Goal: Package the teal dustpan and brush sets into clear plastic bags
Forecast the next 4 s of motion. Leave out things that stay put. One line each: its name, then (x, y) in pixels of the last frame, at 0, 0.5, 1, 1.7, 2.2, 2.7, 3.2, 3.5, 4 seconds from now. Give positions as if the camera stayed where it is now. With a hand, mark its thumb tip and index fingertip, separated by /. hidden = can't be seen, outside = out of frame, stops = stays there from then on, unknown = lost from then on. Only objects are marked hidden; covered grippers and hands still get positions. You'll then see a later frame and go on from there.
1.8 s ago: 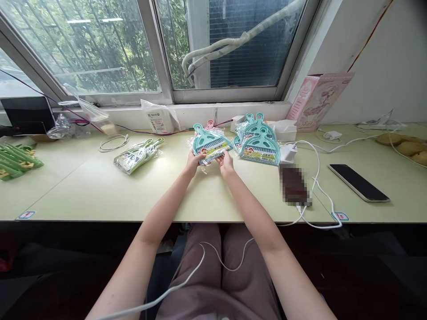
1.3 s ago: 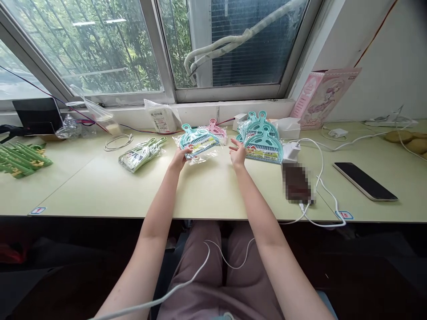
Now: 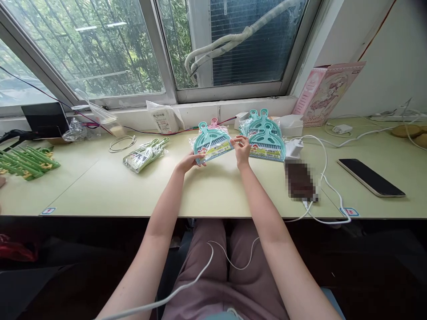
teal dustpan and brush set in clear bag: (212, 143) (214, 141) (212, 141) (219, 143) (224, 139) (219, 137) (216, 137) (216, 140) (214, 144)
left hand: (206, 156)/(205, 154) (209, 156)/(208, 152) (207, 156)/(205, 150) (210, 150)/(201, 138) (213, 155)/(213, 149) (204, 144)/(206, 148) (202, 145)/(196, 140) (205, 150)/(205, 150) (212, 154)/(209, 151)
right hand: (232, 139)/(232, 142) (235, 139)/(233, 143) (232, 140)/(237, 132) (235, 142)/(234, 144) (241, 141)/(240, 142) (234, 140)/(232, 141) (231, 141)/(232, 139) (231, 143)/(231, 142) (223, 146)/(230, 144)

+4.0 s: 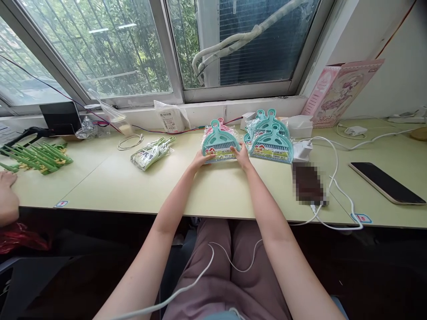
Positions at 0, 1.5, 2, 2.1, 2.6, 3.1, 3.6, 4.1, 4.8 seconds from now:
teal dustpan and brush set in clear bag: (220, 144) (215, 138) (128, 150) (133, 150) (156, 149) (161, 150) stops
teal dustpan and brush set in clear bag: (273, 145) (273, 145) (273, 145) (273, 145) (273, 145) (273, 145) (275, 146) (263, 147) (215, 147)
left hand: (217, 154)/(214, 151) (207, 143)/(205, 147) (123, 150)/(124, 151) unknown
right hand: (228, 145)/(235, 143) (240, 141)/(236, 143) (223, 149)/(219, 155) (223, 148)/(218, 155) (223, 147)/(218, 154) (242, 150)/(242, 140) (251, 154)/(249, 143) (246, 152)/(240, 144) (213, 160)/(205, 157)

